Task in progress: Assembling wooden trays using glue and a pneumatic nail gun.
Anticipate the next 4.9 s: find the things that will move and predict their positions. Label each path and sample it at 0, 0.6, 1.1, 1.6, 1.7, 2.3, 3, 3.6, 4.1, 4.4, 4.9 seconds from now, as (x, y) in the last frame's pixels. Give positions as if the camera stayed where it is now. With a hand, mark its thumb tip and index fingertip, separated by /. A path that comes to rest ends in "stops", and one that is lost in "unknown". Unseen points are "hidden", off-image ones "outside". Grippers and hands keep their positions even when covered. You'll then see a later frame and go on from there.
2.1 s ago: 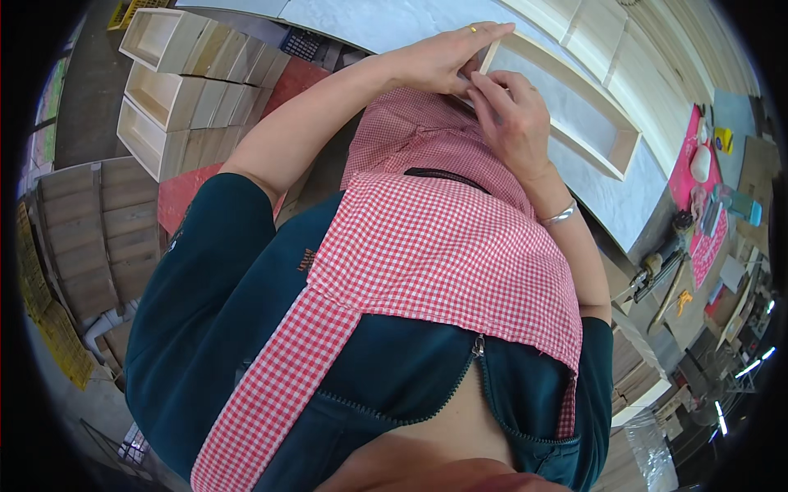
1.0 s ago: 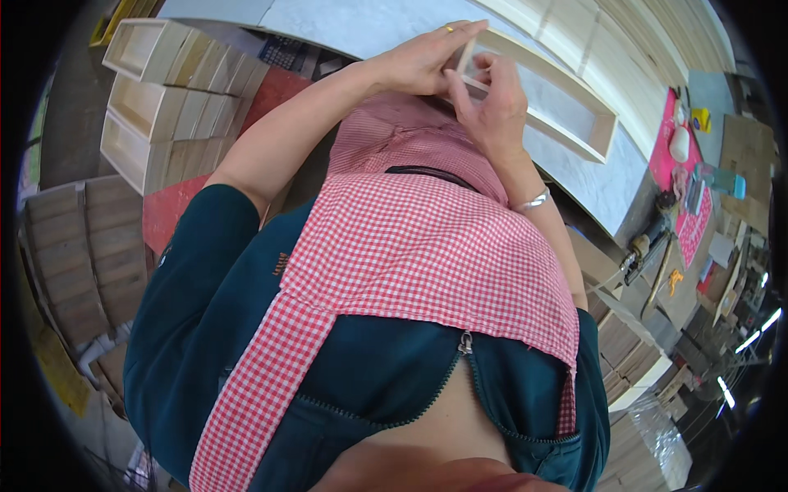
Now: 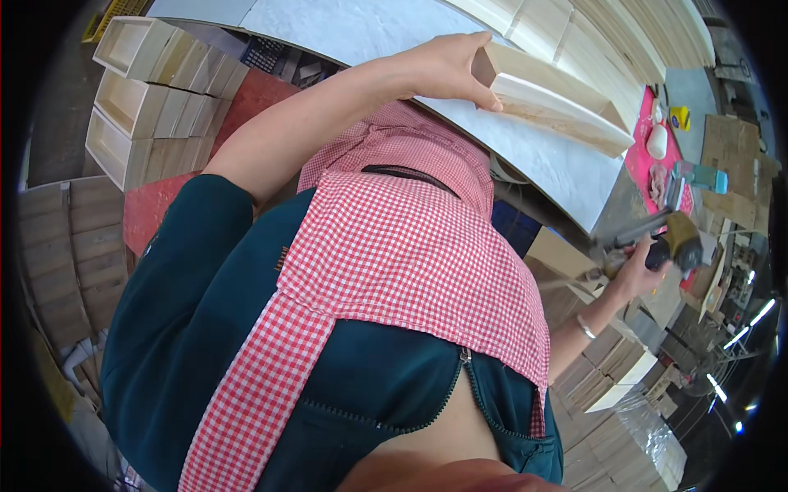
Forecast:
rectangular wooden tray frame: (557, 98) (569, 86) (568, 91) (568, 87) (568, 87) (573, 74) (572, 75) (525, 85) (491, 83) (476, 80) (482, 85)
yellow pneumatic nail gun: (665, 240) (564, 183) (559, 181) (559, 183) (559, 184) (555, 182) (554, 179) (640, 212) (629, 217) (623, 215) (619, 221)
left hand: (490, 109)/(484, 42) (502, 101)/(494, 30) (505, 109)/(496, 60) (513, 100)/(500, 42) (512, 100)/(499, 46) (528, 85)/(500, 45) (529, 85)/(498, 48) (465, 33)/(443, 56) (437, 3)/(407, 68) (387, 16)/(365, 55) (451, 105)/(457, 92)
right hand: (643, 235)/(646, 239) (527, 190)/(541, 182) (513, 197)/(540, 188) (508, 200)/(541, 187) (506, 200)/(540, 185) (505, 202)/(539, 193) (507, 200)/(545, 198) (618, 218)/(627, 218) (614, 235)/(628, 238) (624, 225)/(631, 232) (648, 132)/(659, 152)

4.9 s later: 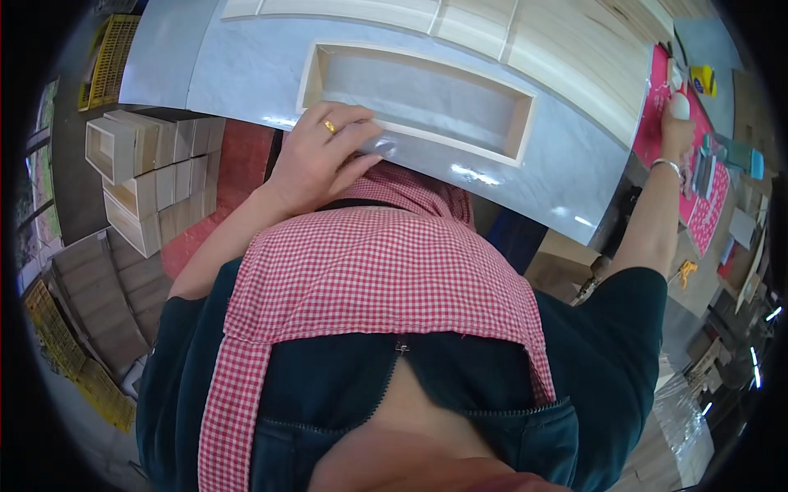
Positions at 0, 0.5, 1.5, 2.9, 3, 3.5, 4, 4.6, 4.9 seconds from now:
rectangular wooden tray frame: (419, 101) (468, 114) (430, 103) stops
white glue bottle with red nozzle: (678, 106) (730, 183) (364, 140) (415, 107) (430, 117) (510, 168) (570, 215) (552, 266) (517, 267)
left hand: (369, 149)/(371, 133) (380, 98)/(394, 84) (418, 183)/(434, 160) (418, 177)/(438, 158) (418, 178)/(437, 158) (416, 177)/(433, 158) (411, 178)/(429, 158) (414, 177)/(430, 156) (416, 181)/(433, 164)
right hand: (668, 99)/(684, 122) (735, 173)/(731, 189) (399, 133)/(435, 82) (440, 106)/(478, 67) (456, 115)/(497, 80) unknown

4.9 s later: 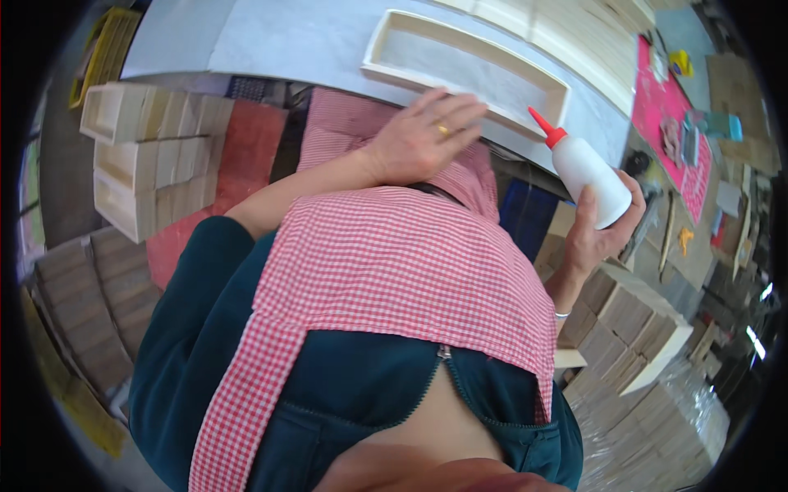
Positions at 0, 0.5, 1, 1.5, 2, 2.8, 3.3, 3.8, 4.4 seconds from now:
white glue bottle with red nozzle: (587, 178) (448, 97) (516, 138) (575, 184) (597, 202) (658, 93) stops
flat wooden base panel: hidden hidden hidden hidden hidden hidden hidden (677, 331) (725, 183)
left hand: (457, 140)/(476, 122) (445, 155)/(460, 137) (456, 146)/(468, 132) (454, 151)/(467, 138) (456, 153)/(469, 138) (406, 79)/(435, 65) unknown
right hand: (575, 183)/(613, 168) (442, 111)/(481, 70) (508, 148)/(550, 120) (568, 190)/(604, 178) (594, 207)/(623, 202) (654, 89)/(660, 103) (706, 302)/(691, 319) (680, 315)/(671, 335) (690, 235)/(712, 228)

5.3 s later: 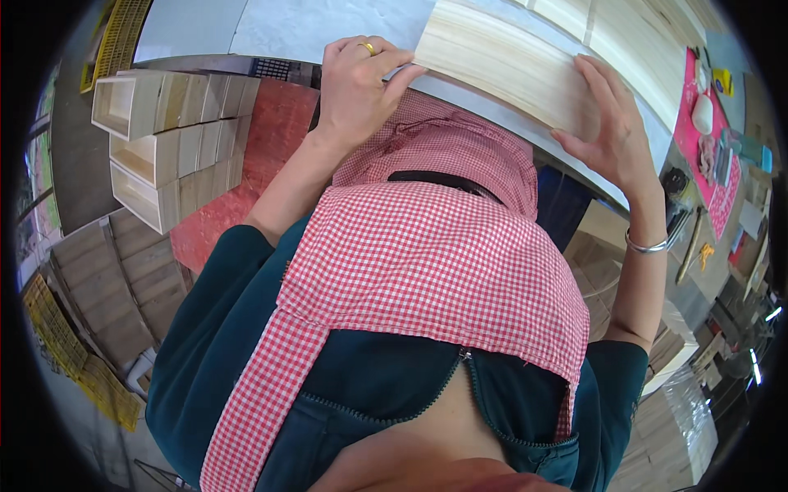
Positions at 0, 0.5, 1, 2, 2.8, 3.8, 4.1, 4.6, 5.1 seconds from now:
yellow pneumatic nail gun: (675, 197) (675, 197) (675, 197) (675, 197) (675, 197) (672, 198) (688, 214) (681, 227) (672, 175)
flat wooden base panel: (511, 64) (499, 65) (523, 73) (537, 79) (522, 72) (522, 81) (518, 78) (522, 77) (533, 79)
left hand: (417, 68)/(412, 59) (418, 70)/(413, 61) (404, 66)/(401, 57) (440, 64)/(442, 42) (562, 140)/(582, 115) (587, 139)/(595, 105) (588, 148)/(599, 110) (589, 146)/(603, 109) (535, 102)/(547, 52)
right hand: (566, 127)/(575, 61) (572, 112)/(575, 61) (603, 169)/(607, 164) (610, 157)/(615, 149) (609, 110)/(612, 109) (662, 203)/(673, 213) (673, 217)/(674, 227) (660, 226)/(668, 232) (656, 183)/(666, 182)

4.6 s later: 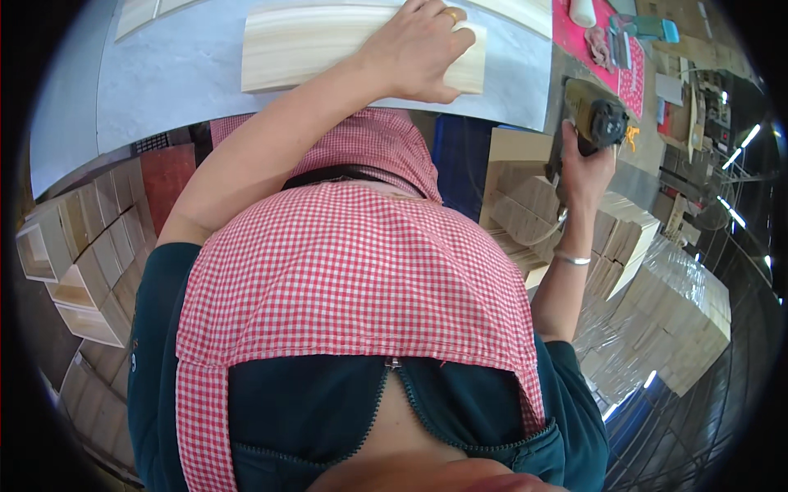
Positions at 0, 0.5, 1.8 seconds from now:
yellow pneumatic nail gun: (591, 125) (565, 77) (588, 98)
left hand: (457, 85)/(460, 43) (378, 68)/(374, 14) (225, 112)/(209, 104)
right hand: (567, 132)/(579, 135) (550, 91)/(561, 87) (477, 101)/(477, 96)

